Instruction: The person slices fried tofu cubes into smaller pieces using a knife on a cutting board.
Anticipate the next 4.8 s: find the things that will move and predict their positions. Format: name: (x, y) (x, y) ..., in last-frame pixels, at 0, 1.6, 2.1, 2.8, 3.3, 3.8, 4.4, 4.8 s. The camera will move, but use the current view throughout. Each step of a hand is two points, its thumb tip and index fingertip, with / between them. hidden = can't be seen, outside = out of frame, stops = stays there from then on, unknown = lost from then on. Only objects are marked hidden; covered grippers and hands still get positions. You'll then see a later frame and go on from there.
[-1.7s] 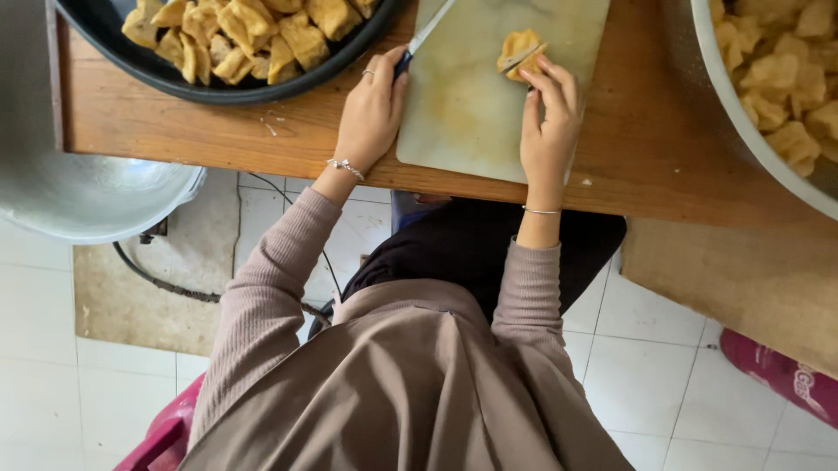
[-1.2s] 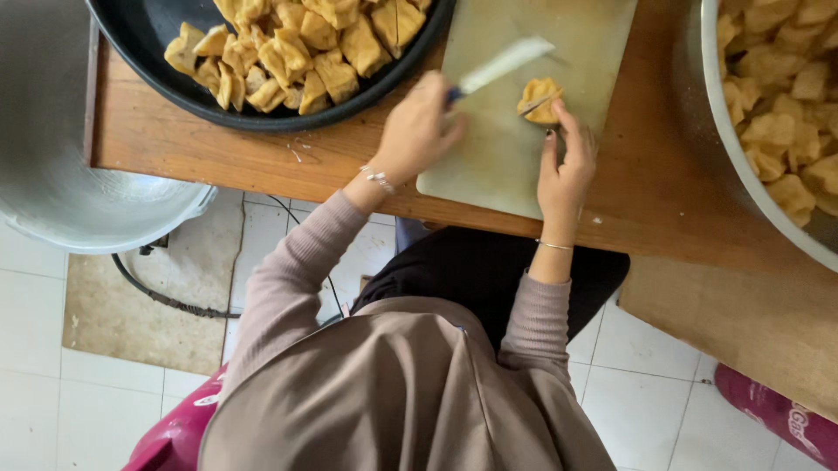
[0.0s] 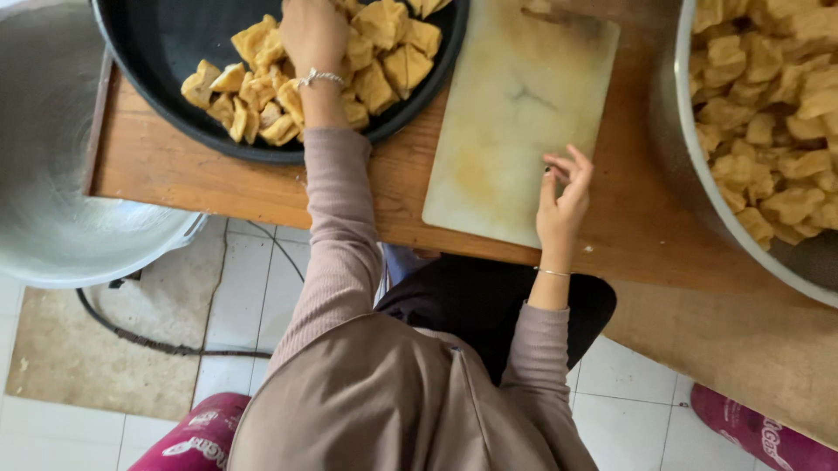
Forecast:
small knife with blue handle: hidden (550, 98) (552, 100) (542, 97) (530, 84) (515, 174) (496, 194) (500, 190)

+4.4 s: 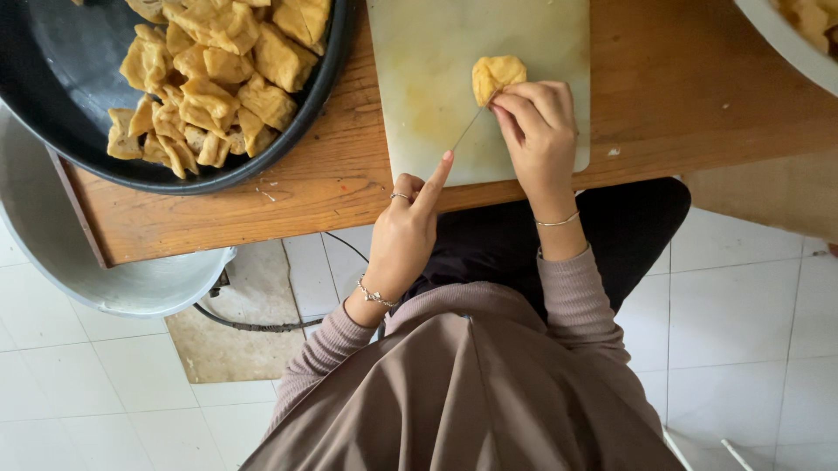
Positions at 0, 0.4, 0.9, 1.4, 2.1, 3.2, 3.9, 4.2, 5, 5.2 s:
small knife with blue handle: (458, 141) (462, 134) (492, 97) (501, 83) (450, 143) (472, 119) (513, 69) (499, 90) (450, 146) (461, 147)
left hand: (426, 213)/(448, 166) (430, 204)/(453, 157) (454, 163)/(486, 117) (468, 146)/(499, 99) (421, 211)/(446, 165) (436, 188)/(466, 141) (472, 139)/(504, 90) (456, 160)/(492, 109) (417, 215)/(443, 168) (426, 212)/(455, 168)

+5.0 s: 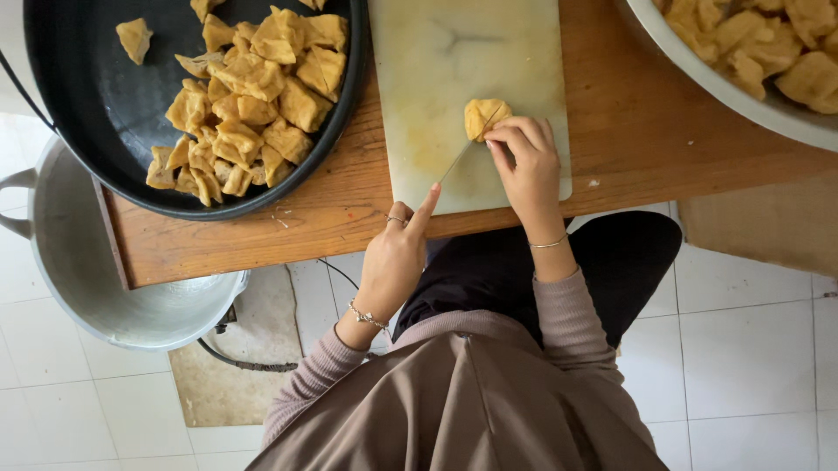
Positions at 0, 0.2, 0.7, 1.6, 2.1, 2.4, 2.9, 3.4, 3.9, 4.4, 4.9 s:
small knife with blue handle: (445, 175) (454, 175) (470, 144) (457, 160) (434, 191) (428, 198) (445, 175) (479, 133) (481, 127) (468, 35) (502, 64)
left hand: (415, 237)/(438, 195) (423, 234)/(449, 193) (438, 207)/(465, 161) (426, 223)/(450, 181) (408, 248)/(430, 214) (401, 256)/(421, 223) (415, 236)/(437, 199) (451, 186)/(474, 149) (460, 176)/(478, 142) (456, 105)/(453, 95) (499, 147)/(482, 99)
right hand: (491, 147)/(491, 147) (492, 150)/(494, 148) (492, 149)/(491, 149) (489, 146)/(490, 145) (491, 146)/(491, 145) (490, 147)/(491, 146) (493, 148)/(493, 147) (492, 148)/(491, 149) (490, 149)/(490, 150) (507, 145)/(499, 134) (524, 149)/(498, 134)

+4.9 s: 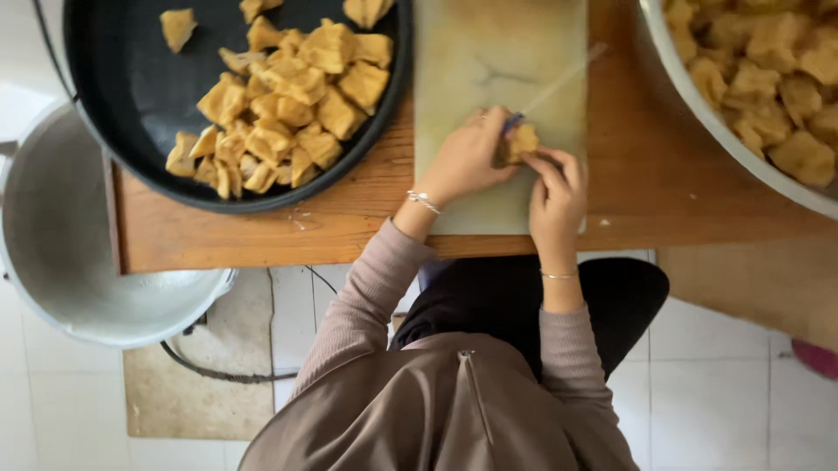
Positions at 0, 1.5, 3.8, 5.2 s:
small knife with blue handle: (534, 102) (408, 40) (493, 84) (513, 156)
left hand: (520, 177)/(511, 131) (409, 69)/(396, 66) (463, 124)/(452, 120) (465, 201)/(503, 172)
right hand: (546, 181)/(524, 165) (529, 173)/(523, 166) unknown

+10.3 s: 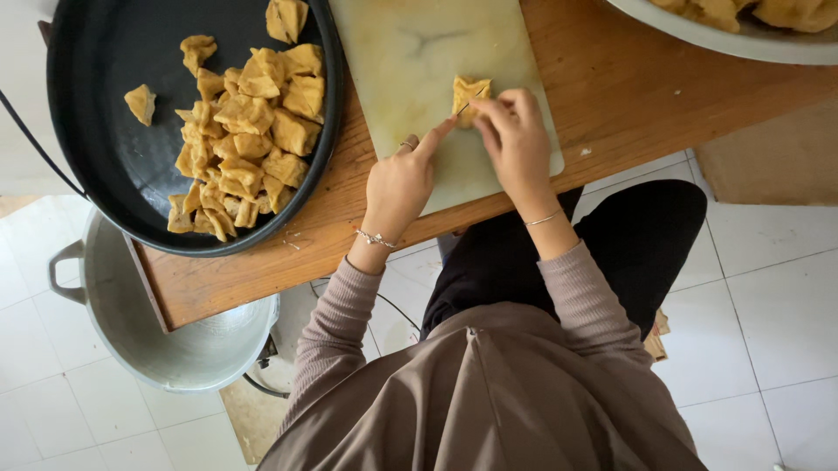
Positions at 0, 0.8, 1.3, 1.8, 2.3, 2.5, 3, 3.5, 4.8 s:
small knife with blue handle: (461, 111) (449, 129) (440, 141) (467, 104) (448, 115) (461, 108) (485, 91) (470, 108) (477, 50)
left hand: (425, 163)/(455, 127) (415, 195)/(440, 154) (407, 202)/(429, 167) (430, 156)/(459, 125) (411, 165)/(435, 141) (426, 155)/(450, 128) (453, 140)/(477, 107) (437, 160)/(463, 124) (463, 119)/(450, 85)
right hand: (483, 123)/(480, 113) (470, 131)/(475, 116) (472, 131)/(477, 117) (480, 127)/(481, 119) (486, 124)/(486, 119) (500, 125)/(491, 115) (510, 128)/(494, 119) (509, 126)/(492, 118) (502, 122)/(507, 92)

